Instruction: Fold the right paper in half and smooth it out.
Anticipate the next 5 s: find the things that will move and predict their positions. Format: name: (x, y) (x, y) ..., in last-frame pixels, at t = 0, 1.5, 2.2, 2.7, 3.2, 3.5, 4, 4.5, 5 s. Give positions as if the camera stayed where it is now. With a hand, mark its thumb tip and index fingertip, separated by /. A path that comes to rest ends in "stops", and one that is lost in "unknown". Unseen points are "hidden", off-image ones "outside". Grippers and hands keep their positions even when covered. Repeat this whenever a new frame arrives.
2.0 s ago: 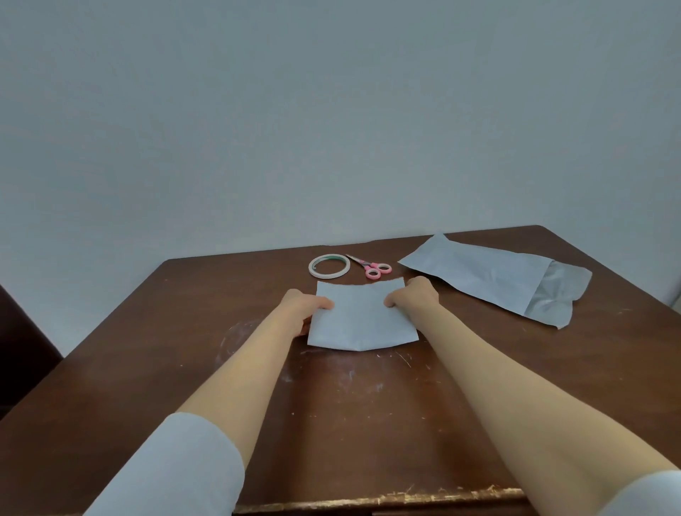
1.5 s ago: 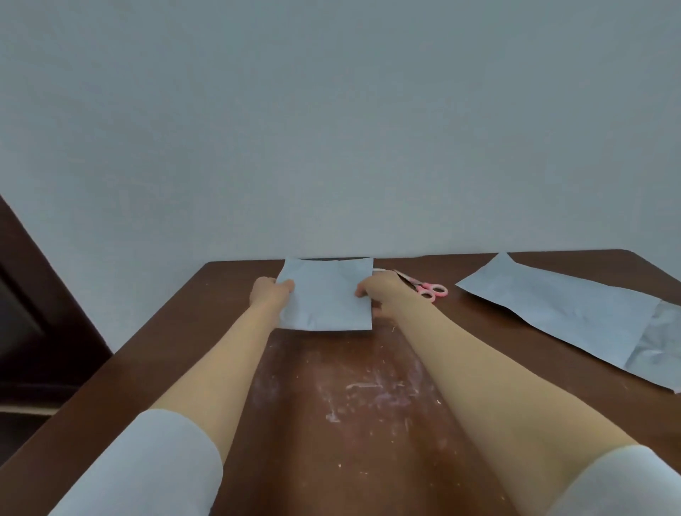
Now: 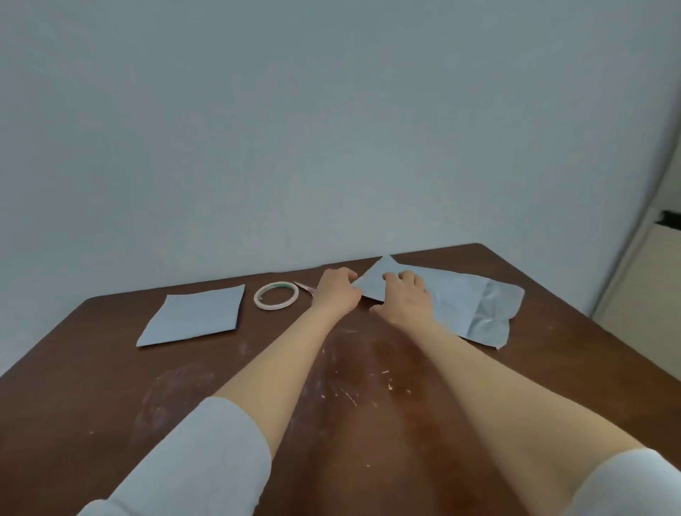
long crumpled white paper with glossy flap: (447, 299) (365, 360) (362, 351) (350, 360) (349, 359) (343, 331) (351, 320) (353, 334) (353, 335)
left hand: (352, 289)/(353, 274) (337, 357)/(348, 331) (347, 353)/(340, 318) (287, 354)/(296, 330) (301, 379)/(329, 362) (308, 355)/(309, 344) (312, 320)/(307, 341) (309, 324)/(292, 347) (324, 309)/(322, 316)
right hand: (375, 304)/(389, 273) (384, 333)/(396, 321) (377, 333)/(387, 308) (414, 345)/(382, 312) (388, 375)/(364, 347) (386, 349)/(397, 368) (386, 319)/(393, 339) (374, 314)/(384, 325) (370, 301)/(377, 316)

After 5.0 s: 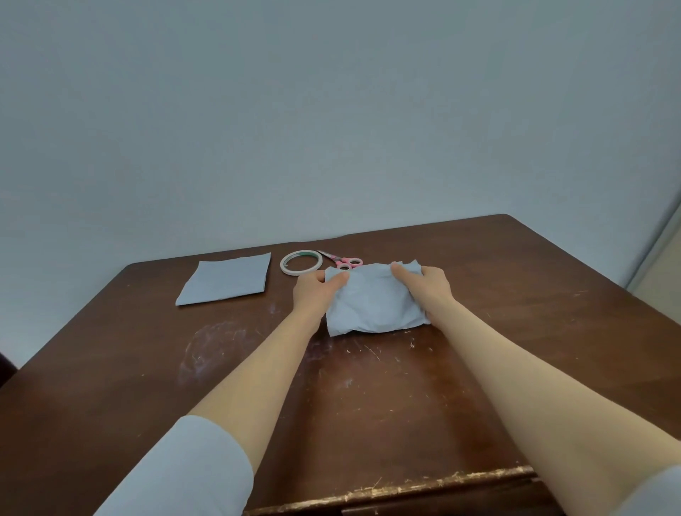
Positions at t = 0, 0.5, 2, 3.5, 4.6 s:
long crumpled white paper with glossy flap: (373, 299) (371, 297) (386, 291) (384, 289) (380, 313)
left hand: (345, 273)/(344, 280) (336, 278)/(335, 287) (380, 284)/(377, 263) (371, 274)/(367, 271) (358, 308)/(370, 284)
right hand: (390, 265)/(397, 281) (400, 280)/(407, 287) (392, 266)/(408, 269) (391, 264)/(398, 264) (387, 285)/(385, 281)

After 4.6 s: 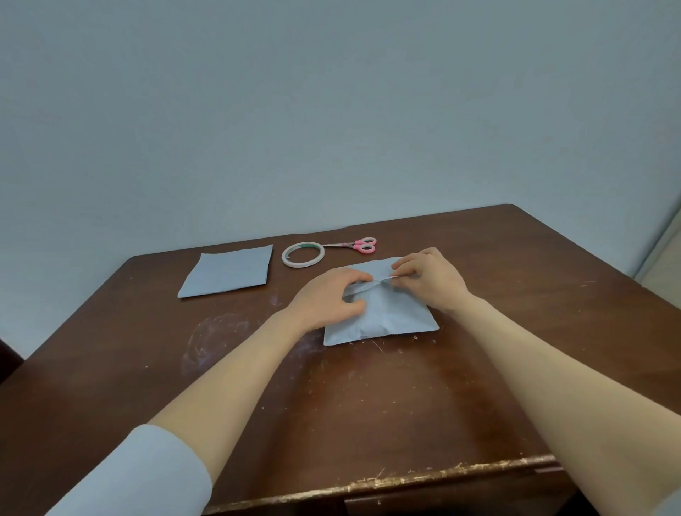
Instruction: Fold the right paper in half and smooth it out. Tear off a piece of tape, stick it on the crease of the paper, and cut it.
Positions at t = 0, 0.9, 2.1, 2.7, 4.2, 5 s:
left hand: (361, 300)/(372, 275) (339, 263)/(338, 264) (330, 262)/(327, 266) (329, 282)/(326, 287) (311, 237)/(308, 234) (277, 247)/(283, 240)
right hand: (390, 276)/(388, 272) (396, 258)/(411, 272) (403, 255)/(406, 272) (407, 265)/(415, 283) (389, 224)/(395, 218) (305, 264)/(304, 250)

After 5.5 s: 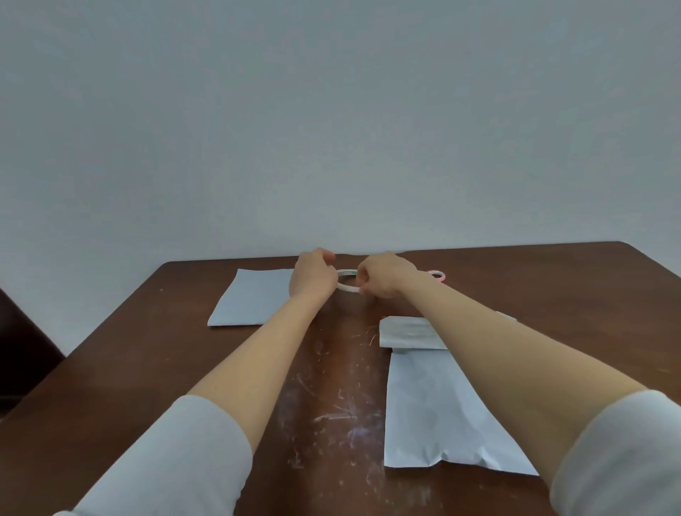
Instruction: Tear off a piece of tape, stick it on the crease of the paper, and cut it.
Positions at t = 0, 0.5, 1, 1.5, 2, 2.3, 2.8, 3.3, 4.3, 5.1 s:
roll of white double-sided tape: (350, 280) (399, 270) (505, 327) (520, 312) (524, 330) (525, 317) (512, 321) (514, 326) (529, 336) (556, 312)
left hand: (322, 266)/(331, 254) (372, 246)/(390, 226) (445, 247)/(442, 239) (423, 246)/(428, 241) (447, 252)/(453, 246) (430, 245)/(437, 235) (424, 251)/(430, 241) (418, 255)/(427, 248) (446, 256)/(433, 239) (455, 268)/(460, 263)
right hand: (361, 287)/(361, 285) (398, 250)/(395, 259) (447, 242)/(451, 264) (470, 242)/(457, 264) (454, 248)/(448, 266) (470, 241)/(457, 266) (466, 247)/(452, 265) (470, 251)/(457, 272) (460, 272)/(451, 278) (461, 291)/(454, 279)

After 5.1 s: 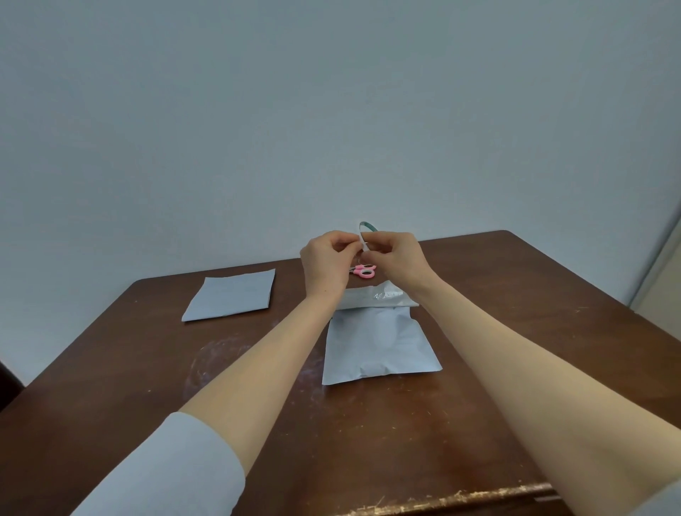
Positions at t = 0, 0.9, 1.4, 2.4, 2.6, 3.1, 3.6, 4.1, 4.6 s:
roll of white double-sided tape: (367, 236) (367, 240) (370, 256) (400, 262) (416, 267) (435, 281) (434, 277) (438, 283) (436, 288)
left hand: (358, 244)/(361, 240) (359, 244)/(360, 243) (358, 253)/(357, 255) (346, 254)/(345, 255) (348, 257)/(344, 258) (333, 287)/(332, 284) (324, 289)/(296, 279) (323, 297)/(319, 294) (323, 296)/(322, 294)
right hand: (365, 259)/(363, 254) (366, 255)/(362, 252) (369, 254)/(373, 261) (391, 256)/(403, 272) (410, 251)/(424, 269) (422, 263)/(429, 274) (423, 264)/(433, 271) (427, 269)/(435, 274) (427, 275)/(434, 280)

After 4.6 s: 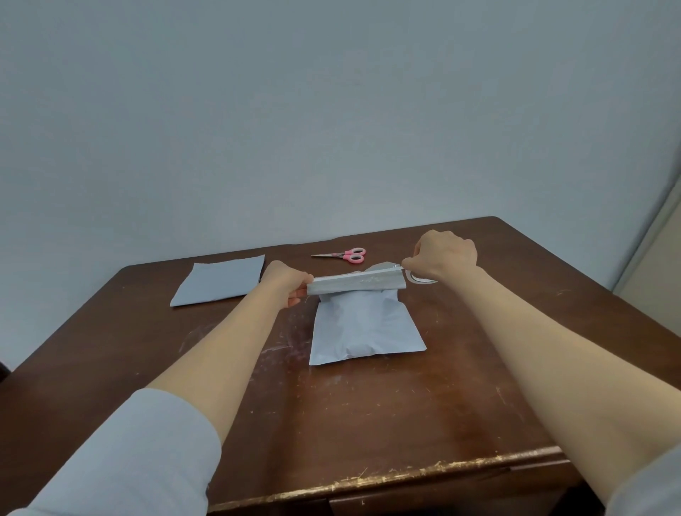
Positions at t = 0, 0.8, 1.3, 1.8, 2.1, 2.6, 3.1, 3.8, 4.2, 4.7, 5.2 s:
roll of white double-sided tape: (422, 271) (418, 274) (415, 277) (407, 280) hidden hidden hidden (421, 286) (421, 284) (419, 283) (420, 293)
left hand: (311, 280)/(311, 278) (311, 284)/(302, 279) (310, 285)/(304, 280) (309, 290)/(303, 278) (307, 287)/(308, 281) (386, 297)/(378, 276) (348, 290)/(333, 279) (383, 294)/(383, 274) (379, 273)/(379, 256) (384, 279)/(379, 277) (341, 240)/(340, 232)
right hand: (414, 259)/(421, 264) (418, 264)/(419, 266) (416, 268)/(418, 268) (410, 266)/(414, 266) (405, 264)/(410, 264) (405, 265)/(409, 265) (407, 265)/(411, 265) (419, 278)/(425, 285) (419, 285)/(425, 288) (421, 289)/(423, 288) (379, 247)/(377, 244)

